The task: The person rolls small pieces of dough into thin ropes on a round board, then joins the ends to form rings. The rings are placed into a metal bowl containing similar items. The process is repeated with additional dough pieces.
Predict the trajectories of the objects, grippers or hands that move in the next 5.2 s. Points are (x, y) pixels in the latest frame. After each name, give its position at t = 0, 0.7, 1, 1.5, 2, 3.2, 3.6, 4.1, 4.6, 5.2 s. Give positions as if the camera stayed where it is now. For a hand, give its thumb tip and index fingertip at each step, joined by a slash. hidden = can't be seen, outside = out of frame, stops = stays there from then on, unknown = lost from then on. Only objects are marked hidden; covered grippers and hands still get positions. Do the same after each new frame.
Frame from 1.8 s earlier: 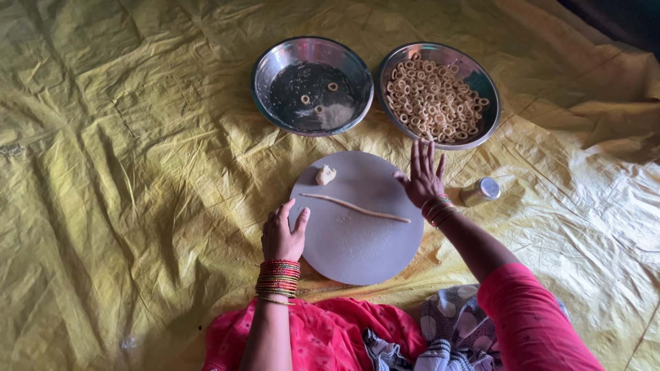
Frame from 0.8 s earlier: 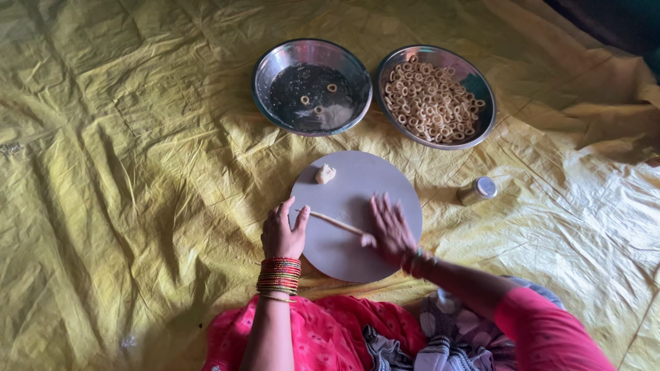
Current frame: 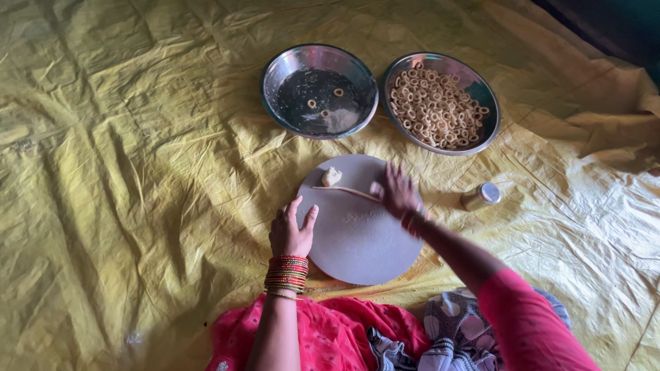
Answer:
thin dough rope: (366, 196) (334, 264) (334, 264) (334, 264) (334, 264) (353, 216) (352, 212) (357, 241) (362, 240) (362, 221)
left hand: (316, 207)/(299, 196) (302, 200)/(288, 189) (303, 198)/(285, 187) (303, 197)/(284, 186) (303, 202)/(290, 190) (303, 203)/(291, 190) (303, 204)/(290, 191) (297, 200)/(285, 188) (294, 197)/(280, 185) (290, 198)/(281, 185)
right hand: (371, 190)/(389, 160) (335, 194)/(364, 164) (307, 253)/(323, 211) (315, 244)/(323, 201) (378, 195)/(391, 166) (332, 187)/(357, 157) (334, 180)/(359, 151) (353, 184)/(370, 160) (311, 253)/(322, 215) (328, 231)/(348, 192)

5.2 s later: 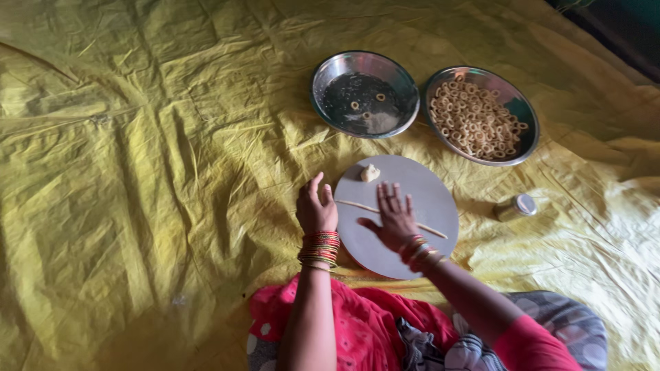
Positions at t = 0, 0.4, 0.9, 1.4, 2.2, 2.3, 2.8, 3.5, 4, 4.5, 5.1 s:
thin dough rope: (392, 215) (392, 208) (392, 207) (387, 206) (408, 242) (410, 238) (423, 236) (415, 235) (406, 235) (407, 234) (426, 234)
left hand: (328, 185)/(321, 173) (341, 195)/(333, 184) (413, 251)/(410, 246) (390, 248)/(383, 234) (394, 224)/(386, 210) (395, 221)/(387, 207) (401, 225)/(413, 206) (392, 221)/(399, 199) (397, 220)/(381, 202) (394, 222)/(381, 206) (393, 224)/(388, 209)
right hand: (359, 221)/(381, 186) (440, 233)/(447, 216) (434, 227)/(435, 229) (407, 256)/(407, 235) (407, 238)/(399, 228) (407, 235)/(399, 228) (414, 229)/(401, 229) (408, 228)/(396, 226) (410, 223)/(410, 213) (413, 223)/(418, 207) (407, 225)/(392, 227)

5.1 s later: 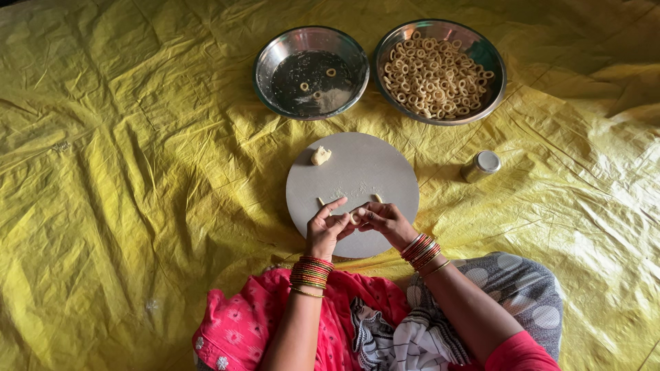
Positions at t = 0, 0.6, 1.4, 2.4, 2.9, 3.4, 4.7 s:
thin dough rope: (351, 224) (351, 224) (359, 225) (342, 206) (343, 194) (352, 196) hidden
small dough ring: (357, 216) (426, 123) hidden hidden hidden hidden hidden
left hand: (347, 214)/(345, 199) (349, 210)/(345, 201) (358, 219)/(354, 205) (341, 203)/(339, 192) (326, 199)/(323, 191) (355, 215)/(345, 192) (337, 202)/(322, 189)
right hand: (364, 213)/(354, 216) (432, 122)/(429, 119) (380, 201)/(383, 191) (351, 228)/(340, 206) (360, 202)/(355, 202) (360, 194)/(357, 192) (350, 212)/(342, 200)

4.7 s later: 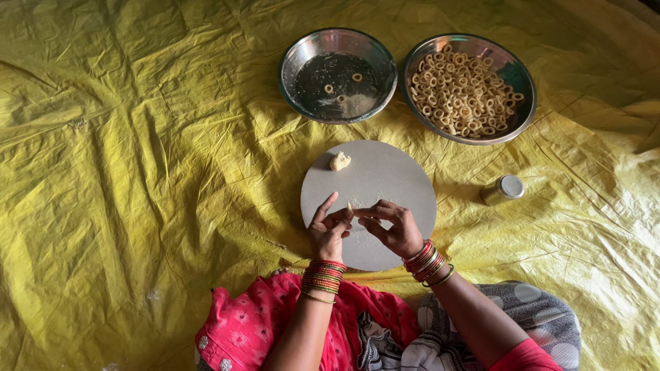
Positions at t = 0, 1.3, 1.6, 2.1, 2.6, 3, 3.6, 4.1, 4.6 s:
thin dough rope: hidden hidden hidden (378, 214) (373, 223) (357, 216) (359, 216) (373, 204) (371, 202)
small dough ring: (350, 208) (362, 216) (361, 219) hidden hidden hidden hidden hidden hidden
left hand: (350, 211)/(335, 195) (345, 209)/(347, 199) (344, 211)/(342, 206) (354, 227)/(349, 216) (363, 224)/(360, 217) (347, 207)/(347, 197) (350, 218)/(356, 196) (349, 210)/(341, 194) (361, 216)/(344, 196)
right hand: (362, 223)/(356, 211) (368, 212)/(360, 212) (372, 217)/(367, 213) (413, 177)/(405, 171) (371, 221)/(367, 209) (364, 226)/(358, 219) (368, 223)/(361, 223) (377, 208)/(370, 203) (377, 209)/(379, 199)

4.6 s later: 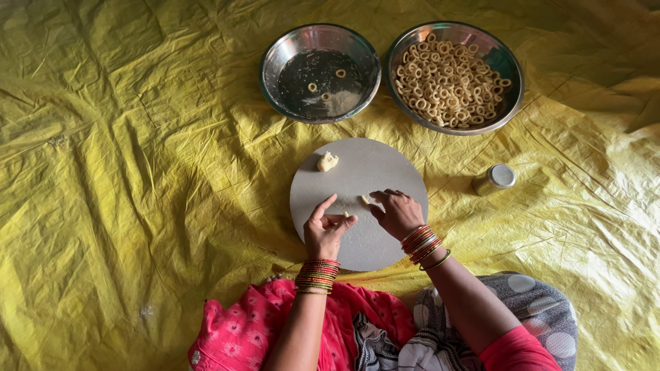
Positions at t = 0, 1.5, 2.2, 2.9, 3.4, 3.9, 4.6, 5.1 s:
thin dough rope: (364, 200) (366, 201) (357, 216) (348, 213) (353, 212) (365, 204) (366, 212) (366, 212)
small dough ring: hidden hidden hidden hidden hidden (342, 210) (353, 211) (353, 219)
left hand: (353, 216)/(336, 196) (348, 219)/(345, 207) (349, 224)/(349, 217) (342, 208)/(339, 198) (342, 218)/(350, 196) (341, 212)/(336, 193) (351, 213)/(344, 197) (350, 214)/(344, 202)
right hand: (371, 207)/(372, 196) (370, 206)/(375, 194) (361, 220)/(355, 211) (359, 220)/(354, 219) (361, 217)/(356, 222) (368, 210)/(360, 206) (361, 206)/(351, 201) (360, 218)/(352, 214)

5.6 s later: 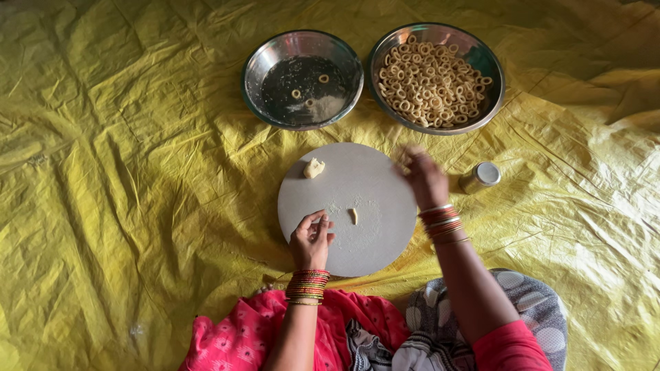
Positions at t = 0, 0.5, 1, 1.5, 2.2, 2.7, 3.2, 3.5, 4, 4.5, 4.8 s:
lump of dough: (313, 168) (313, 168) (335, 170) (343, 190) (353, 218) (355, 223) (358, 229) (363, 224) (361, 188) (344, 230) (348, 192)
left hand: (327, 216)/(326, 214) (325, 215)/(317, 205) (321, 215)/(309, 203) (353, 270)/(317, 218) (355, 278)/(316, 217) (349, 278)/(328, 216) (347, 274)/(321, 212) (323, 226)/(315, 197) (312, 213)/(310, 198) (312, 208)/(312, 191) (313, 208)/(311, 193)
right hand: (417, 155)/(407, 153) (342, 208)/(340, 186) (337, 176)/(334, 164) (336, 189)/(359, 161) (359, 228)/(358, 212) (342, 146)/(372, 121) (341, 256)/(353, 217) (327, 242)/(341, 206) (323, 153)/(353, 128) (342, 245)/(368, 214) (345, 171)/(376, 145)

